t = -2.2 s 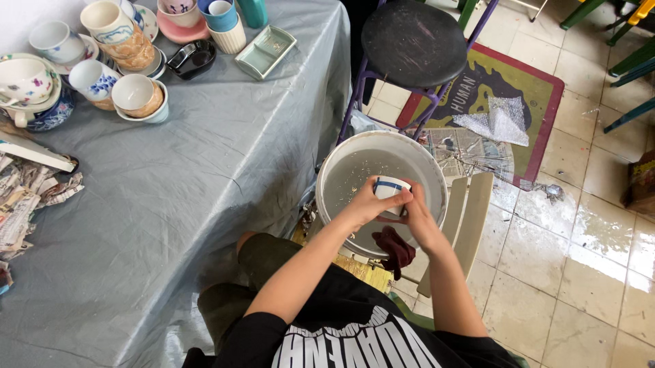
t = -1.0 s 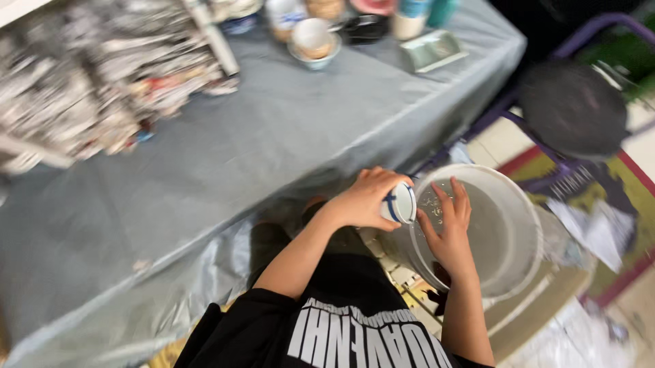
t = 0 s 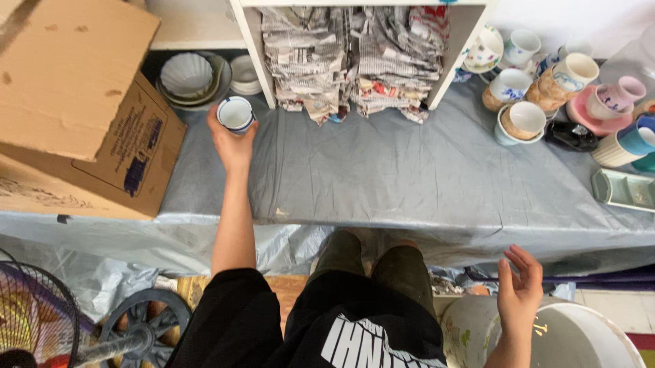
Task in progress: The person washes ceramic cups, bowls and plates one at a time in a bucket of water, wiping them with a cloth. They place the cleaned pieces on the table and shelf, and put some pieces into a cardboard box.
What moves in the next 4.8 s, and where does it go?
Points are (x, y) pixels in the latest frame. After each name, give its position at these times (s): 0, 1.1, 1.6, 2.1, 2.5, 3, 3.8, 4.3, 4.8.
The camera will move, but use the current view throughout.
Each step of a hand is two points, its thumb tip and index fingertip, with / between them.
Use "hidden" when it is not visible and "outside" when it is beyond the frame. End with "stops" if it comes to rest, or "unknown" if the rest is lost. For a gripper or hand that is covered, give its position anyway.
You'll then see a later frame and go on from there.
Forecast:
orange patterned teacup: (524, 121) (524, 121) (514, 119) (563, 157) (575, 332) (537, 367) (523, 361) outside outside
left hand: (255, 120)/(213, 100) (326, 134)/(313, 113) (387, 222)/(395, 219) (433, 222)/(442, 218) (522, 303)/(530, 292) (502, 342)/(514, 331) (493, 342)/(520, 336) (488, 366)/(497, 359) (490, 364)/(505, 359)
right hand: (504, 263)/(517, 251) (506, 165)/(530, 150) (488, 129)/(499, 126) (514, 178)/(527, 176) (533, 332)/(579, 341) (525, 365)/(535, 355) outside (482, 367)/(490, 358) (480, 366)/(485, 357)

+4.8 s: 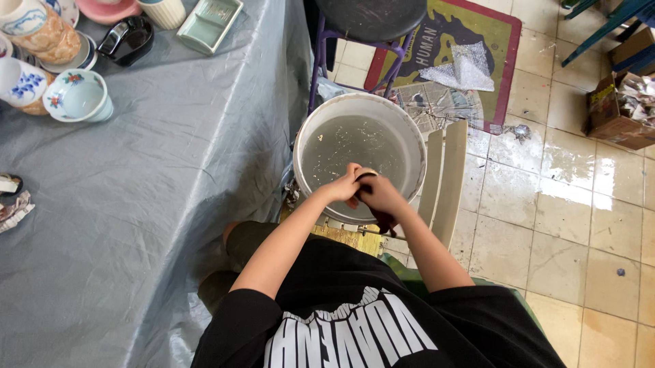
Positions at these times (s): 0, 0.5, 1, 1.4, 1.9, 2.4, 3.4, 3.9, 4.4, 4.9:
orange patterned teacup: (364, 177) (363, 174) (359, 158) (376, 167) (383, 171) (342, 166) outside outside outside outside
dark red cloth: (381, 215) (380, 216) (363, 203) (383, 213) stops
left hand: (362, 183)/(362, 167) (355, 184)/(358, 166) (346, 168)/(352, 149) (360, 169)/(369, 158) (353, 188)/(362, 155) (328, 169)/(321, 157) outside outside outside outside
right hand: (361, 193)/(356, 185) (358, 192)/(353, 184) (362, 203)/(366, 204) (378, 178)/(390, 143) (399, 170)/(395, 161) (370, 166)/(378, 139) (243, 153)/(231, 130) (165, 217)/(148, 216) outside (78, 323)/(56, 334)

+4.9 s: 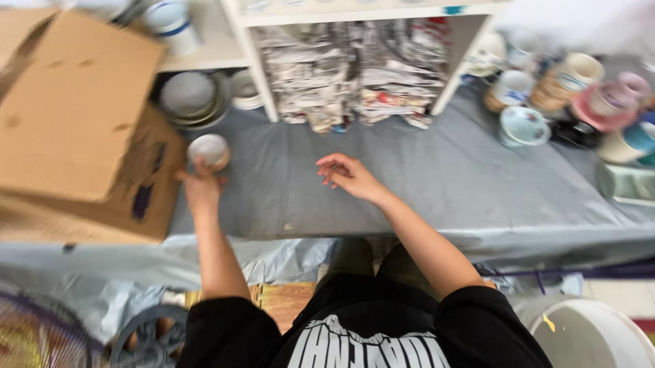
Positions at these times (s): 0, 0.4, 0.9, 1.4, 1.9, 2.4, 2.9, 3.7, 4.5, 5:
light blue floral bowl: (524, 127) (524, 127) (524, 166) (595, 350) (526, 351) (540, 346) outside outside outside outside
left hand: (202, 154)/(186, 167) (335, 194)/(329, 175) (421, 224)/(424, 211) (525, 327)/(532, 309) (503, 340)/(504, 315) (515, 323)/(524, 322) (506, 358)/(513, 351) (517, 357)/(534, 359) (516, 350)/(544, 353) (545, 359)/outside
right hand: (329, 172)/(319, 163) (494, 132)/(504, 141) (506, 182)/(509, 168) (573, 354)/(585, 341) (515, 347)/(514, 338) outside outside/(498, 362) (524, 367)/(531, 362) outside/(503, 364) outside

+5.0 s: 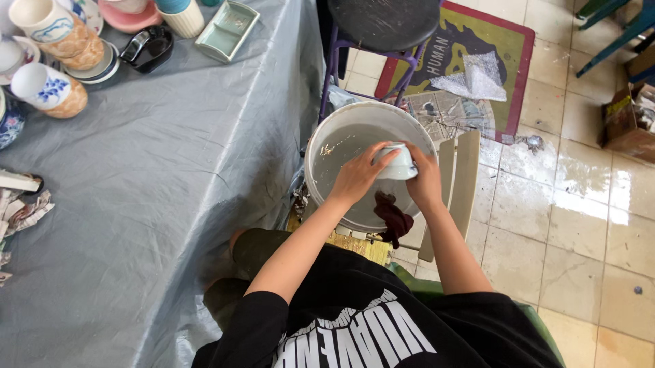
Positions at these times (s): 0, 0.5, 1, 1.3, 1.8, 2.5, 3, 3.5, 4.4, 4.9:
light blue floral bowl: (396, 162) (378, 160) (128, 265) outside outside outside outside outside stops
white cup with blue flowers: (40, 86) (40, 86) (40, 86) (40, 86) (40, 86) (40, 86) (40, 86) (40, 86) (40, 86) (54, 85)
left hand: (372, 168)/(392, 150) (365, 175)/(352, 150) (176, 240)/(160, 231) (111, 355)/(106, 349) outside outside outside outside (120, 270)/(73, 271) (173, 180)/(151, 165)
right hand: (406, 169)/(405, 142) (396, 157)/(395, 148) (237, 197)/(218, 187) (119, 317)/(110, 313) (64, 355)/(73, 356) outside outside outside (152, 137)/(141, 104) (101, 115)/(84, 72)

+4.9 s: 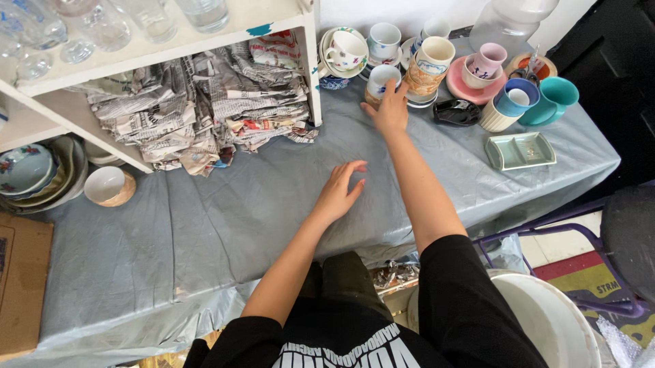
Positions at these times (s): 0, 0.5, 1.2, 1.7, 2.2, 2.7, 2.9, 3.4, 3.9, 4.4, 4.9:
white cup with blue flowers: (383, 82) (392, 123) (418, 157) (491, 288) (491, 326) (458, 336) (463, 334) (478, 337) (481, 334) (483, 337) (487, 322)
orange patterned teacup: (372, 99) (377, 136) (381, 165) (389, 167) stops
dark red cloth: hidden hidden hidden outside outside outside outside outside outside outside (475, 360)
left hand: (362, 183)/(363, 163) (356, 184)/(350, 161) (387, 180)/(366, 143) (459, 275)/(459, 253) (468, 314)/(490, 304) (444, 323)/(457, 310) (456, 333)/(468, 320) (459, 344)/(476, 327) (465, 341)/(476, 320) (470, 337)/(485, 319) (455, 318)/(488, 310)
right hand: (364, 105)/(388, 79) (372, 143)/(396, 131) (392, 165)/(414, 163) (458, 291)/(478, 296) (473, 323)/(492, 305) (456, 351)/(473, 344) (472, 344)/(487, 345) (454, 339)/(455, 336) (459, 339)/(462, 334) (451, 337)/(457, 333) (458, 349)/(464, 345)

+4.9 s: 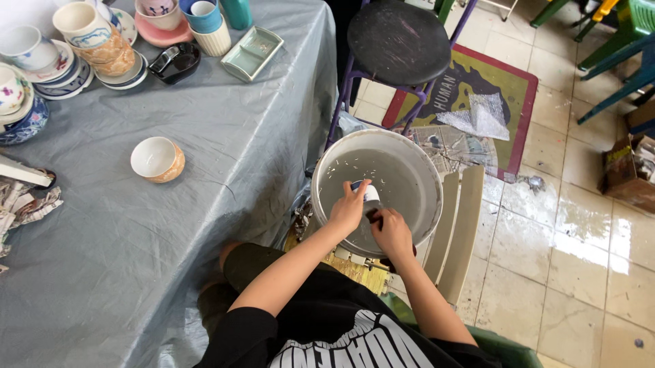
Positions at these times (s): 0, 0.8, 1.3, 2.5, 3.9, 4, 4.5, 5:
white cup with blue flowers: (365, 192) (391, 198) (389, 189) (349, 158) (145, 184) (113, 221) outside outside
orange patterned teacup: (158, 159) (158, 159) (158, 159) (158, 159) (142, 220) (113, 258) outside outside
dark red cloth: (381, 223) (394, 249) (394, 249) (394, 249) hidden hidden hidden hidden
left hand: (357, 207)/(368, 181) (379, 215)/(386, 176) (376, 209)/(371, 171) (311, 176)/(294, 149) (170, 206)/(99, 199) (143, 239)/(62, 244) outside outside
right hand: (374, 225)/(376, 218) (397, 201)/(404, 181) (402, 198)/(403, 175) (354, 156)/(352, 146) (156, 169)/(162, 168) (120, 202)/(132, 197) outside outside

